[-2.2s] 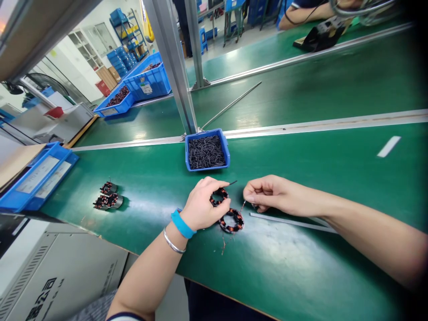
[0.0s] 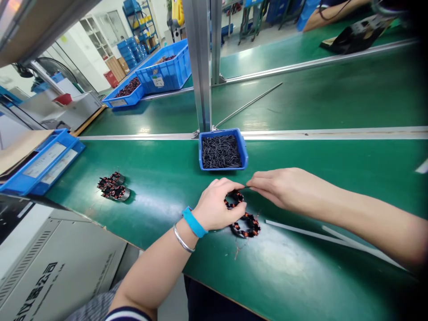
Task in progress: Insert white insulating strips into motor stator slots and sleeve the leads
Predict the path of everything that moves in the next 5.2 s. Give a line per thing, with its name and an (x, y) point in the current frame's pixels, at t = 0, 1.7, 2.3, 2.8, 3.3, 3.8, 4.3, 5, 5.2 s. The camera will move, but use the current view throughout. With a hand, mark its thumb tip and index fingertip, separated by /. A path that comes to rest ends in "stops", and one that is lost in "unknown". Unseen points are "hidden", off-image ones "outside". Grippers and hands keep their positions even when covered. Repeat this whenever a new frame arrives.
copper-wound motor stator: (245, 226) (245, 226) (245, 226) (245, 226) (249, 230) (248, 235) stops
left hand: (245, 204)/(247, 191) (246, 205)/(245, 195) (244, 212)/(231, 197) (244, 210)/(229, 190) (257, 245)/(254, 227) (261, 243)/(264, 225) (259, 245)/(272, 230) stops

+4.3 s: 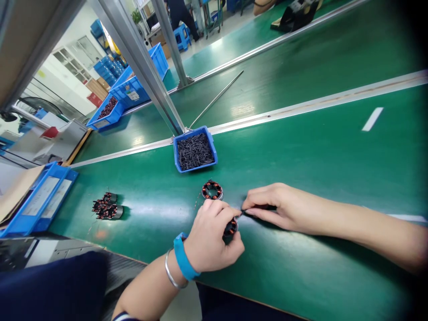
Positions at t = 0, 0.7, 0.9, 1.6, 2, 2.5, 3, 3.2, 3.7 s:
left hand: (236, 234)/(244, 217) (237, 233)/(246, 217) (237, 233)/(246, 217) (239, 232)/(243, 217) (239, 232)/(244, 217) (243, 247)/(229, 220) (242, 244)/(227, 216) (211, 201)/(199, 183) (217, 192)/(219, 185)
right hand: (246, 211)/(245, 220) (248, 211)/(250, 221) (245, 210)/(252, 221) (242, 208)/(247, 219) (238, 223)/(226, 220) (236, 223)/(233, 229) (226, 209)/(228, 213) (223, 183)/(213, 175) (219, 189)/(209, 189)

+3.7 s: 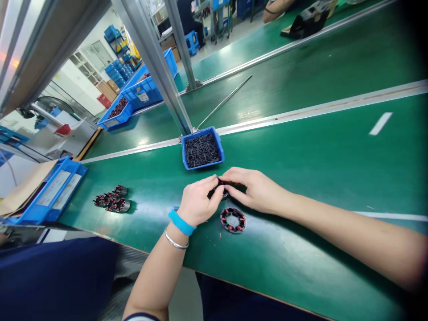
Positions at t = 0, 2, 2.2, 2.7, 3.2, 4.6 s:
copper-wound motor stator: hidden (175, 206) (187, 210) (229, 211) (233, 210) (232, 214)
copper-wound motor stator: hidden (164, 187) (174, 183) stops
thin black sleeve: hidden hidden hidden (239, 184) (246, 194) (244, 201)
left hand: (225, 188)/(227, 182) (177, 199)/(167, 176) (190, 216)/(177, 191) (235, 221)/(233, 205) (241, 218)/(241, 201) (245, 226)/(245, 204)

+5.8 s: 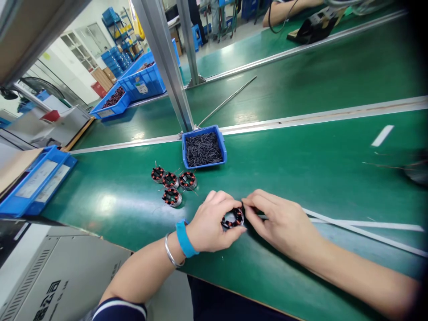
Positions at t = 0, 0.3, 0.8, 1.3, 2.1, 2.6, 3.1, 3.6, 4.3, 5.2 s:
copper-wound motor stator: (188, 181) (188, 181) (188, 181) (188, 181) (215, 202) stops
left hand: (248, 230)/(245, 210) (248, 231)/(247, 212) (252, 235)/(236, 202) (245, 231)/(236, 204) (223, 204)/(227, 189) (222, 204)/(228, 189) (223, 205)/(227, 189) (223, 204)/(227, 187) (223, 206)/(227, 190) (226, 207)/(228, 191)
right hand: (247, 203)/(246, 212) (245, 212)/(234, 212) (250, 220)/(231, 212) (254, 218)/(239, 211) (231, 184)/(231, 185) (229, 186)/(231, 189) (230, 187)/(231, 189) (228, 187)/(228, 188) (231, 188)/(227, 193) (227, 190)/(218, 192)

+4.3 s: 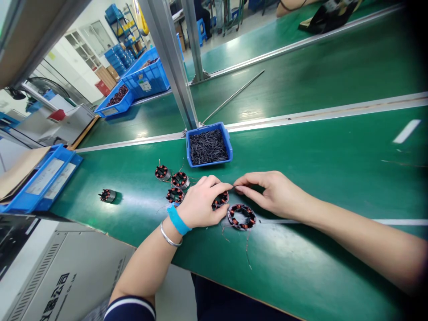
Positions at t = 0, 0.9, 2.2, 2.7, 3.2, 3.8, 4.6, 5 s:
copper-wound motor stator: (241, 218) (241, 218) (242, 222) (272, 207) (297, 191) (334, 168) stops
copper-wound motor stator: (220, 199) (222, 197) (227, 200) (260, 182) (293, 168) (349, 144) stops
copper-wound motor stator: (180, 180) (180, 180) (180, 180) (201, 194) (218, 204) (217, 207) stops
left hand: (228, 205)/(233, 189) (231, 206)/(234, 189) (210, 205)/(212, 174) (201, 203)/(208, 194) (224, 214)/(217, 199) (222, 216)/(225, 197) stops
right hand: (237, 187)/(232, 192) (233, 189)/(223, 191) (249, 223)/(224, 206) (274, 194)/(265, 196) (266, 152)/(263, 144) (217, 147)/(217, 150) (232, 194)/(231, 192) (231, 194)/(229, 194)

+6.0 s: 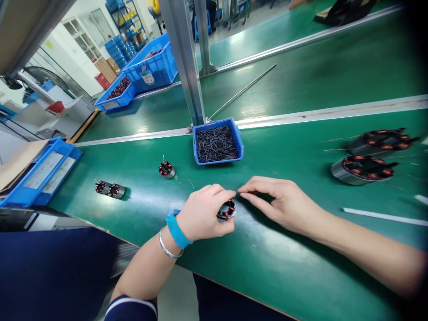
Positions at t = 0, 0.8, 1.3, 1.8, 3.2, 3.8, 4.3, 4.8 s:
left hand: (232, 217)/(237, 196) (233, 216)/(237, 200) (236, 222)/(236, 185) (235, 221)/(235, 192) (237, 226)/(237, 204) (239, 225)/(238, 199) (240, 230)/(232, 177) (243, 235)/(229, 171)
right hand: (243, 193)/(238, 198) (237, 194)/(234, 202) (241, 198)/(231, 194) (251, 198)/(241, 200) (241, 194)/(243, 200) (237, 193)/(233, 203) (232, 198)/(232, 204) (234, 207)/(238, 211)

